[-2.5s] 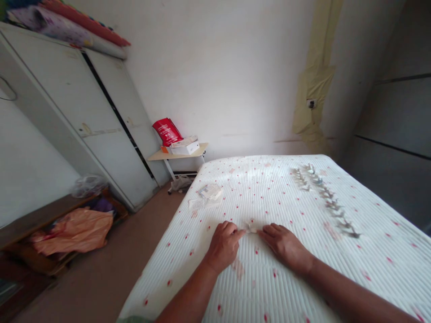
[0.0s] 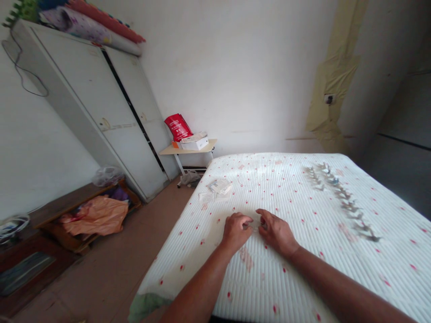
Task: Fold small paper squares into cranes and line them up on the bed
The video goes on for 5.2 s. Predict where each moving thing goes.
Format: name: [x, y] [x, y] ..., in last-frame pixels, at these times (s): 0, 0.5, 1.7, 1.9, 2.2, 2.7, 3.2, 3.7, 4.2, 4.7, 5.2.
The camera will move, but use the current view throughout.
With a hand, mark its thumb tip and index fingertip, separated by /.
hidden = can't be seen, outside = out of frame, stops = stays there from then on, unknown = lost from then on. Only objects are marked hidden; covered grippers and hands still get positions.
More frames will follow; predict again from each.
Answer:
left hand: [248, 228]/[252, 222] [255, 226]/[258, 224] [258, 226]/[259, 226] [258, 227]/[259, 227] [258, 226]/[261, 225] [257, 226]/[262, 226] [261, 228]/[262, 228] [260, 227]/[261, 229] [259, 228]/[262, 227] [257, 230]/[263, 219] [252, 229]/[262, 217]
right hand: [265, 226]/[257, 213] [264, 227]/[256, 219] [267, 225]/[265, 228] [269, 227]/[266, 230] [270, 226]/[267, 230] [270, 227]/[267, 231] [269, 226]/[267, 231] [269, 226]/[268, 231] [267, 228]/[266, 229] stops

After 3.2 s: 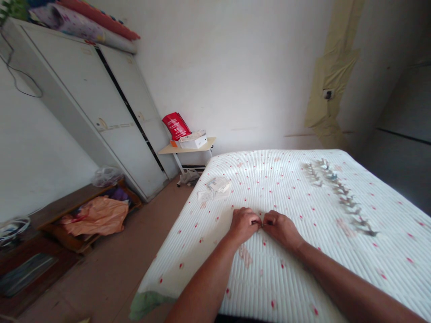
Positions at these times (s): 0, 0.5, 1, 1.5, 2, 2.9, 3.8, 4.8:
left hand: [259, 225]/[261, 225] [258, 224]/[260, 226] [258, 225]/[261, 224] [256, 227]/[261, 217] [251, 226]/[260, 214] [258, 235]/[253, 233] [256, 232]/[256, 229] [257, 228]/[257, 227]
right hand: [268, 223]/[266, 228] [268, 223]/[266, 228] [265, 224]/[265, 226] [265, 223]/[263, 226] [267, 227]/[265, 224] [290, 240]/[287, 243] [293, 244]/[289, 248] [294, 246]/[290, 250]

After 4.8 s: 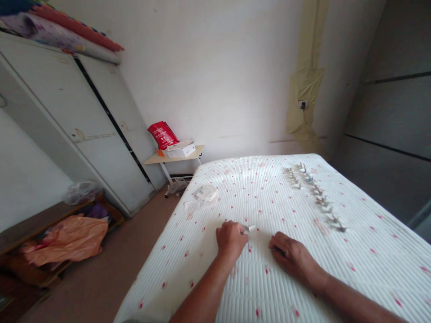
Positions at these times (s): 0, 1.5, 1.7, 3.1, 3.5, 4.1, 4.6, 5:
small paper crane: [249, 230] [296, 191] stops
left hand: [243, 235]/[243, 234] [293, 195]/[292, 194] [293, 195]/[292, 194] [283, 202]/[286, 196] [229, 209]/[234, 209] [205, 200]/[204, 194] [203, 198]/[206, 198] [203, 199]/[206, 201]
right hand: [277, 250]/[274, 255] [292, 252]/[296, 259] stops

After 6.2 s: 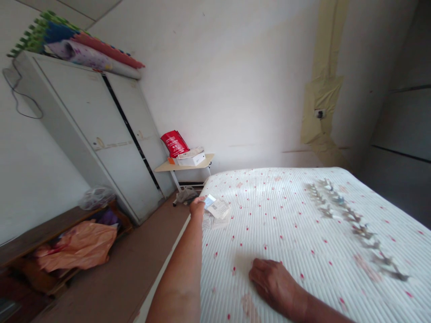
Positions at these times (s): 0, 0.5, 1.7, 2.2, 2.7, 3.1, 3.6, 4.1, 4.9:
small patterned paper square: [209, 201] [217, 204] [260, 247] [258, 243] [257, 244] [258, 242] [259, 240] [263, 242] [264, 243]
left hand: [203, 203]/[204, 198] [208, 206]/[209, 200] [251, 260]/[257, 258] [249, 249]/[250, 252] [248, 249]/[248, 249] [250, 248]/[249, 248] [251, 249]/[259, 246] stops
right hand: [254, 276]/[259, 288] [263, 266]/[256, 267] [272, 250]/[273, 256] [268, 240]/[270, 246] [267, 239]/[270, 244] [268, 239]/[270, 242] [271, 240]/[271, 244] [279, 241]/[276, 245] [279, 237]/[278, 241]

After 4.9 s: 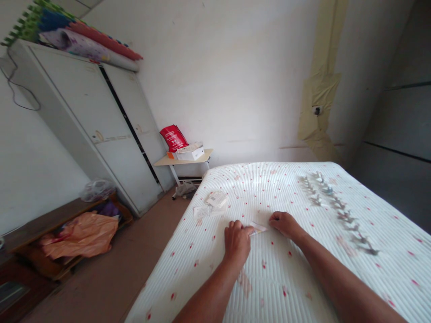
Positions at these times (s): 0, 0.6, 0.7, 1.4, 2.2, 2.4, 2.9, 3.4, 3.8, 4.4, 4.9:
left hand: [247, 233]/[254, 230] [248, 233]/[253, 229] [248, 233]/[253, 229] [246, 235]/[254, 230] [254, 232]/[250, 225] [253, 232]/[249, 225] [246, 232]/[246, 225] [239, 233]/[244, 225] [237, 232]/[243, 225] [250, 231]/[245, 225] [238, 234]/[245, 227]
right hand: [272, 223]/[271, 227] [255, 228]/[264, 224] [257, 229]/[264, 224] [276, 225]/[272, 222] [266, 230]/[261, 231] stops

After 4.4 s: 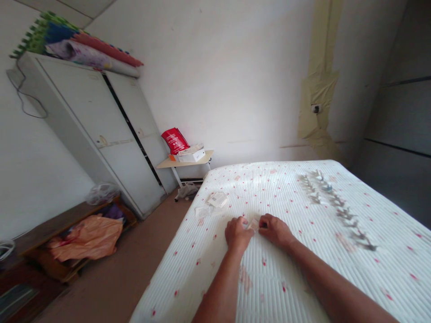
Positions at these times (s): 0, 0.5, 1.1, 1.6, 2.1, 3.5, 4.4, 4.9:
left hand: [250, 230]/[246, 224] [239, 233]/[246, 226] [246, 236]/[249, 229] [248, 235]/[249, 229] [248, 235]/[249, 228] [247, 236]/[250, 229] [247, 235]/[250, 227] [254, 241]/[257, 228]
right hand: [264, 229]/[262, 230] [267, 230]/[262, 229] [267, 232]/[258, 221] [266, 231]/[258, 221] [265, 231]/[257, 221] [265, 231]/[257, 222] [267, 231]/[260, 228] [267, 230]/[263, 231]

